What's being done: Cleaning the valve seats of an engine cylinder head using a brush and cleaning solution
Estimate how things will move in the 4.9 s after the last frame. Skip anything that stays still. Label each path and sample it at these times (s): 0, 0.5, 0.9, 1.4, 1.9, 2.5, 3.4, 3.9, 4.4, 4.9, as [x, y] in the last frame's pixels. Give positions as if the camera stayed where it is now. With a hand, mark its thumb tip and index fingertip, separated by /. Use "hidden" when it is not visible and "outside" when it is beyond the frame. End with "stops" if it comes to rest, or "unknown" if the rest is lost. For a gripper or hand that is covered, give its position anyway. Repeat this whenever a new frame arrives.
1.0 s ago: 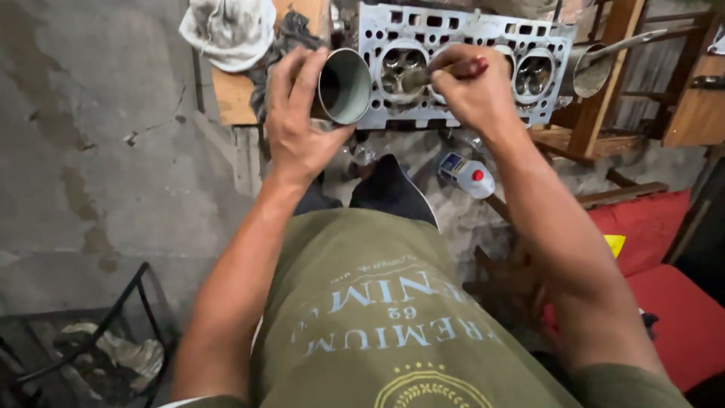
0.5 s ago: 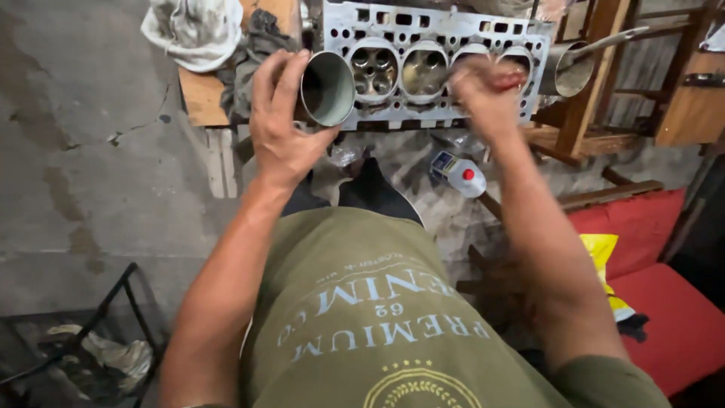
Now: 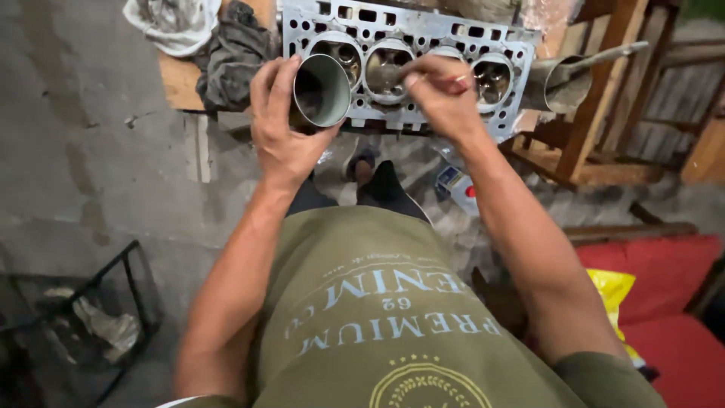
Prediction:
open metal tin can: [316, 92] [365, 106] [358, 95] [329, 94] [321, 73] [321, 76] [310, 88] [334, 94] [372, 97] [392, 103]
red-handled paintbrush: [425, 80] [429, 105] [496, 66] [449, 63] [433, 65] [441, 73] [420, 62] [453, 77] [484, 90] [489, 78]
left hand: [341, 106]/[295, 59] [380, 113]/[352, 77] [374, 94]/[339, 69] [344, 106]/[308, 67] [330, 94]/[296, 45] [332, 92]/[295, 44] [324, 112]/[287, 62] [344, 111]/[320, 62] [381, 112]/[358, 67] [403, 116]/[381, 75]
right hand: [416, 72]/[406, 69] [417, 108]/[406, 111] [477, 61]/[467, 65] [432, 67]/[423, 68] [426, 75]/[417, 80] [432, 73]/[426, 73] [413, 69]/[411, 74] [455, 69]/[448, 65] [477, 87]/[470, 84] [476, 76]/[466, 76]

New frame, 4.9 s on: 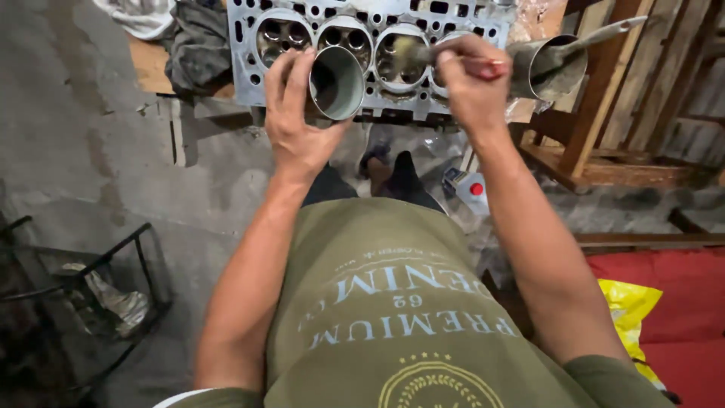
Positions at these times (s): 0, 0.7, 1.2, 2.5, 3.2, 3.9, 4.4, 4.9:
open metal tin can: [333, 84] [330, 72] [323, 39] [354, 39] [437, 85] [405, 66] [394, 74] [341, 48]
red-handled paintbrush: [451, 60] [437, 84] [406, 88] [481, 90] [491, 95] [508, 83] [512, 80] [545, 45]
left hand: [351, 100]/[312, 53] [351, 89]/[308, 35] [337, 66]/outside [364, 67]/outside [434, 101]/[436, 46] [412, 92]/[393, 36] [396, 100]/[378, 46] [372, 76]/[321, 12]
right hand: [437, 58]/[426, 59] [423, 84]/[417, 76] [415, 81]/[409, 73] [478, 90]/[470, 89] [474, 89]/[462, 86] [504, 81]/[496, 80] [501, 76]/[489, 78] [524, 37]/[513, 34]

